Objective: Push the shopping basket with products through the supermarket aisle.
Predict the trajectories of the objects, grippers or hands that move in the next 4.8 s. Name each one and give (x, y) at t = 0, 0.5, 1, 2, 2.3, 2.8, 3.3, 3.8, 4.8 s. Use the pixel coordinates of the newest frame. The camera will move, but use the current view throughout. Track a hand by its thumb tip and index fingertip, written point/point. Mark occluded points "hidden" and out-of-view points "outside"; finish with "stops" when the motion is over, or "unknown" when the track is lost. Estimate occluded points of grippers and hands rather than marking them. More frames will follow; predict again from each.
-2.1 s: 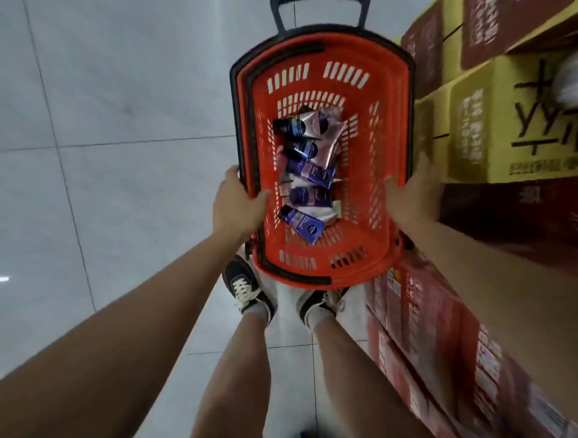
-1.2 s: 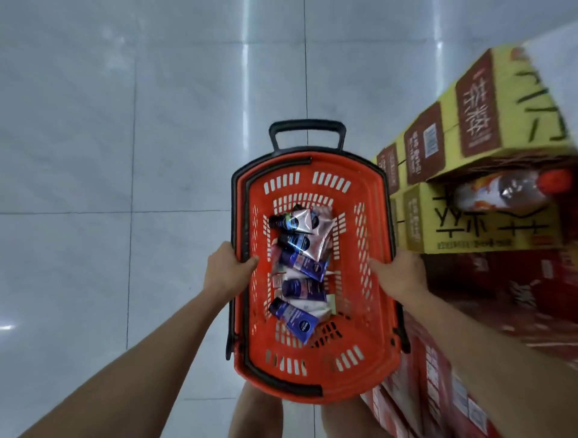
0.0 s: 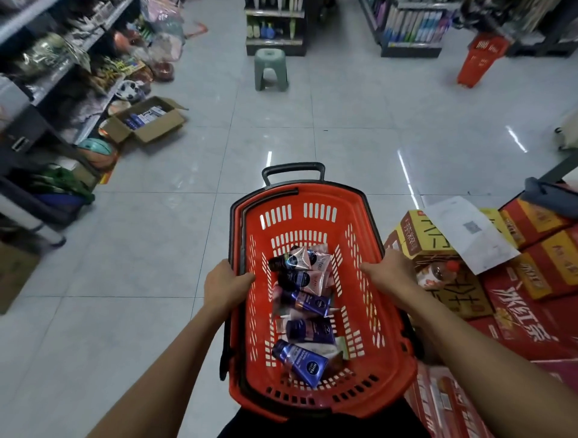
red shopping basket: (316, 298) (313, 271) (331, 192) (312, 91) (300, 74) (310, 49) (331, 22) (337, 8) outside
left hand: (258, 269)/(238, 268) (260, 241)/(243, 239) (289, 170)/(273, 173) (283, 73)/(274, 77) (272, 58)/(263, 62) (286, 34)/(278, 38) (309, 9)/(301, 13) outside/(310, 2) outside
right hand: (362, 261)/(376, 265) (353, 241)/(369, 245) (363, 167)/(373, 171) (341, 79)/(349, 85) (326, 63)/(336, 69) (332, 41)/(341, 45) (351, 15)/(358, 20) (356, 1)/(363, 6) outside

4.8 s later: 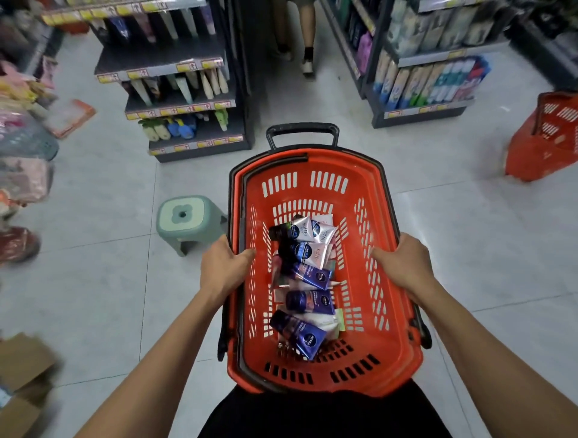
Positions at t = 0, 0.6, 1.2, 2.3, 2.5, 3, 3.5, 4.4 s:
red shopping basket: (318, 269) (331, 187) (280, 121) (257, 53) (250, 52) (220, 55) (182, 59) (153, 50)
left hand: (255, 246)/(242, 245) (277, 157)/(265, 161) (225, 91)/(216, 94) (214, 34)/(206, 39) (209, 36)/(201, 41) (178, 47)/(172, 57) (141, 62)/(137, 71) (120, 45)/(120, 54)
right hand: (370, 242)/(383, 241) (376, 149)/(386, 151) (308, 79)/(320, 80) (273, 12)/(277, 11) (263, 11)/(268, 9) (220, 12)/(225, 9) (176, 19)/(178, 8) (135, 15)/(138, 14)

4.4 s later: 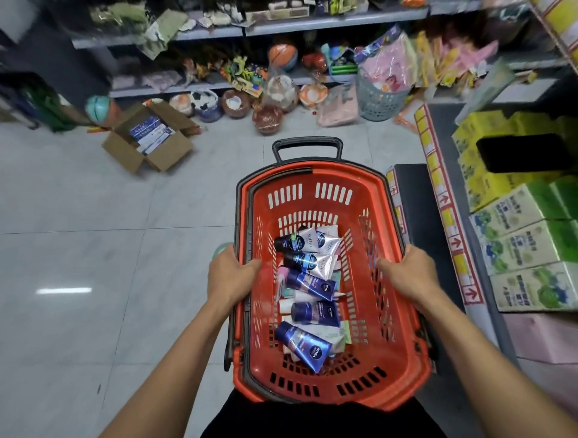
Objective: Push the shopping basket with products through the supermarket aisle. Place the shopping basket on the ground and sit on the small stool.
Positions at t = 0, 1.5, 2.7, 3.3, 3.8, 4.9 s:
left hand: (261, 252)/(251, 251) (297, 266)/(294, 262) (304, 263)/(295, 261) (303, 225)/(295, 218) (249, 226)/(253, 209) (305, 202)/(309, 191)
right hand: (377, 258)/(389, 260) (346, 273)/(354, 273) (346, 268)/(350, 271) (337, 236)/(341, 242) (298, 236)/(310, 240) (323, 222)/(336, 219)

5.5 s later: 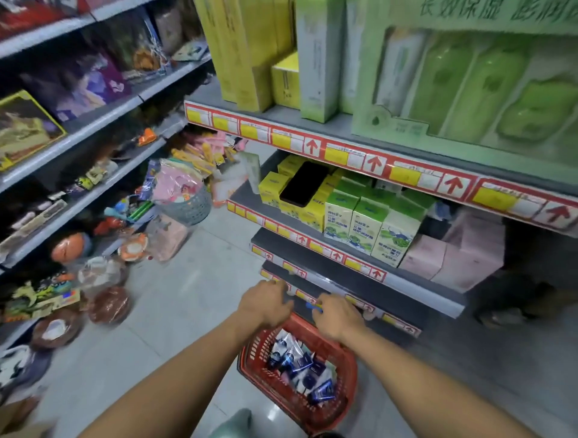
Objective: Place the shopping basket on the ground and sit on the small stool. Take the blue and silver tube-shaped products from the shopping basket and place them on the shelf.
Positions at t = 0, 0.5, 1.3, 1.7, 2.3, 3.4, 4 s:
left hand: (295, 298)/(282, 293) (297, 273)/(298, 263) (280, 299)/(282, 296) (294, 334)/(296, 331) (286, 352)/(286, 349) (277, 349)/(279, 341) (282, 360)/(284, 354)
right hand: (314, 306)/(319, 305) (327, 297)/(328, 302) (312, 333)/(309, 340) (312, 352)/(314, 354) (307, 372)/(308, 375) (303, 368)/(306, 370) (302, 377)/(306, 378)

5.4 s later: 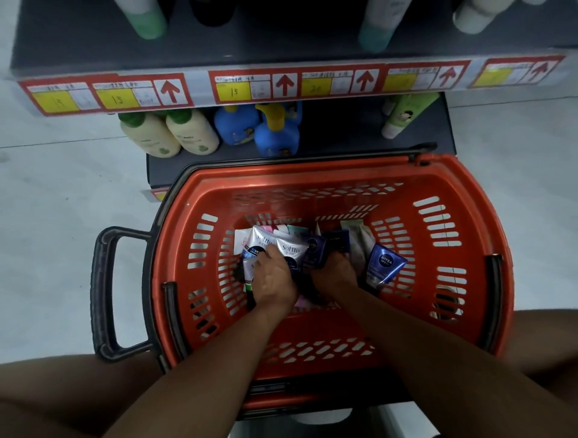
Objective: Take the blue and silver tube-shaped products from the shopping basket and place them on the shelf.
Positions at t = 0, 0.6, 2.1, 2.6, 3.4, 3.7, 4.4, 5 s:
left hand: (284, 278)/(272, 254) (308, 258)/(261, 235) unknown
right hand: (306, 264)/(317, 259) (323, 261)/(318, 257) unknown

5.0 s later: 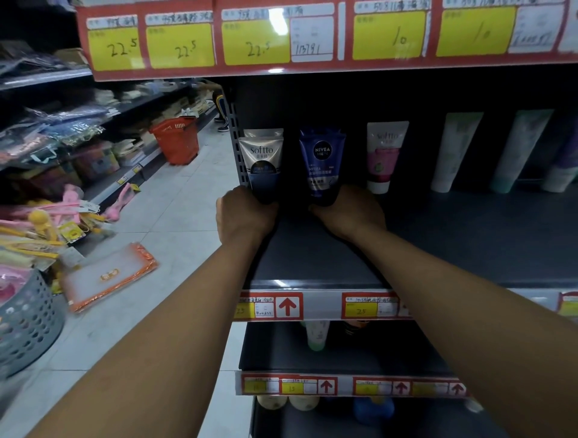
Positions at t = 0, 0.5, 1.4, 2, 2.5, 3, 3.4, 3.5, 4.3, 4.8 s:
blue Nivea tube: (322, 166) (321, 166) (311, 163) (311, 163) (311, 163) hidden hidden hidden hidden hidden
left hand: (275, 197)/(256, 202) (281, 201)/(248, 198) (355, 298)/(347, 278) outside outside outside outside outside outside outside
right hand: (306, 205)/(325, 200) (301, 210)/(325, 190) (431, 320)/(434, 295) outside outside outside unknown

